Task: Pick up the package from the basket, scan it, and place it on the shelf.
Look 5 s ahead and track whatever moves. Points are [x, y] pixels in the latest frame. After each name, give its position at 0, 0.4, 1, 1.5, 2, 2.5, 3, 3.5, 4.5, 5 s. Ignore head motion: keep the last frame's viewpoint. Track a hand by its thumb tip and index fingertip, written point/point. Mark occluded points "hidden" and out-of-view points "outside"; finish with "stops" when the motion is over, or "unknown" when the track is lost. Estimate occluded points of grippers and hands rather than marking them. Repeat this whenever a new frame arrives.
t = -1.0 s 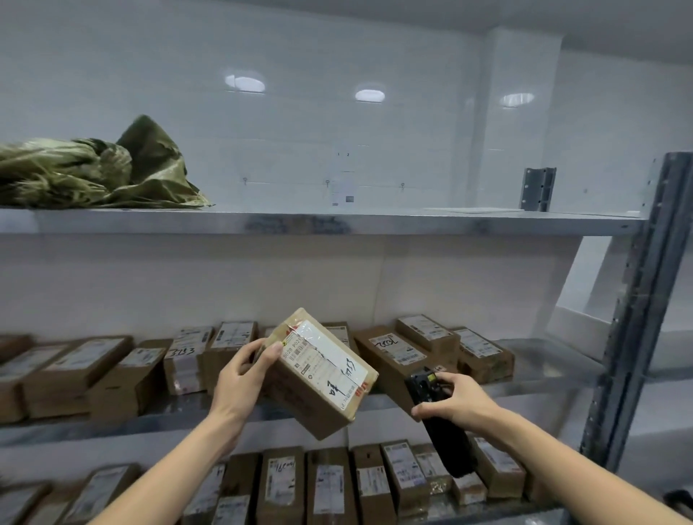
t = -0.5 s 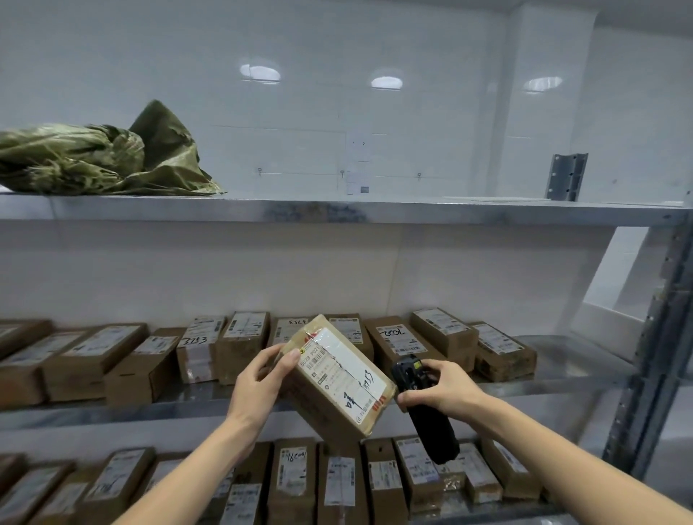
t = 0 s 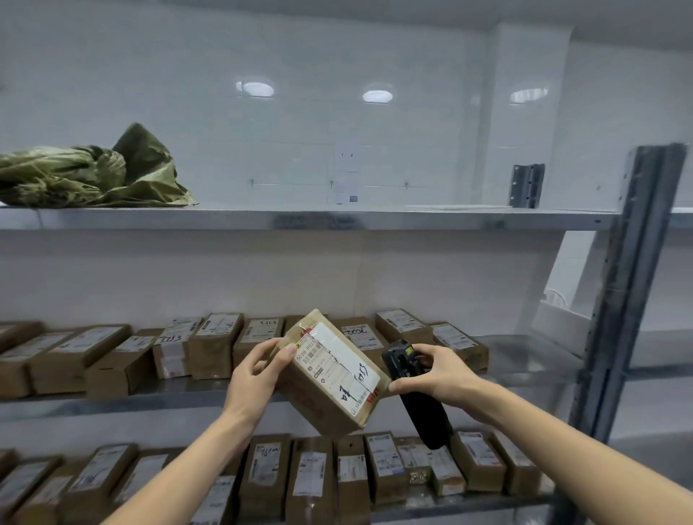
small cardboard package with white label: [330, 372] [469, 392] [572, 395] [580, 388] [601, 373] [618, 380] [593, 343] [578, 343] [534, 331] [529, 327]
black handheld barcode scanner: [418, 395] [576, 436] outside outside outside outside [649, 387] [624, 371] [572, 346] [566, 342]
left hand: [291, 348]/[290, 339] [432, 363]/[411, 348] [537, 355]/[504, 340] [547, 346]/[514, 336] [550, 334]/[535, 350] [595, 376]/[557, 345] [596, 351]/[543, 336] [575, 347]/[549, 343] [527, 334]/[514, 338] [524, 328]/[507, 335]
right hand: [388, 387]/[404, 346] [545, 444]/[525, 402] [681, 465]/[649, 419] [675, 454]/[639, 406] [685, 424]/[664, 389] [687, 401]/[671, 372] [619, 376]/[615, 348] [603, 360]/[595, 338] [556, 339]/[544, 326] [551, 337]/[543, 324]

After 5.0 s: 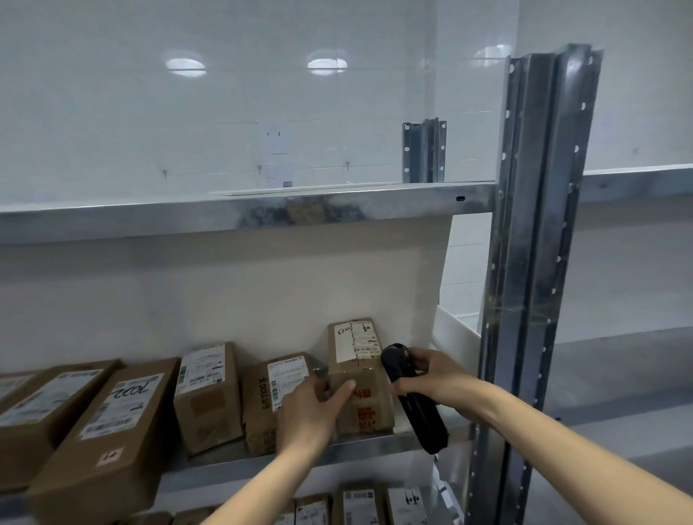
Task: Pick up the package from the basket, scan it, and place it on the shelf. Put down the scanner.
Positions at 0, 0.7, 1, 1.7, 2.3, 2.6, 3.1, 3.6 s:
small cardboard package with white label: [360, 376] [311, 396] [311, 396] hidden hidden hidden hidden hidden
black handheld barcode scanner: [415, 398] [340, 418] [105, 472] outside outside outside outside outside
left hand: [353, 379]/[339, 386] [232, 392]/[226, 350] outside outside outside outside outside outside
right hand: [392, 390]/[388, 367] [298, 417]/[321, 347] [27, 489]/[111, 379] outside outside outside outside outside

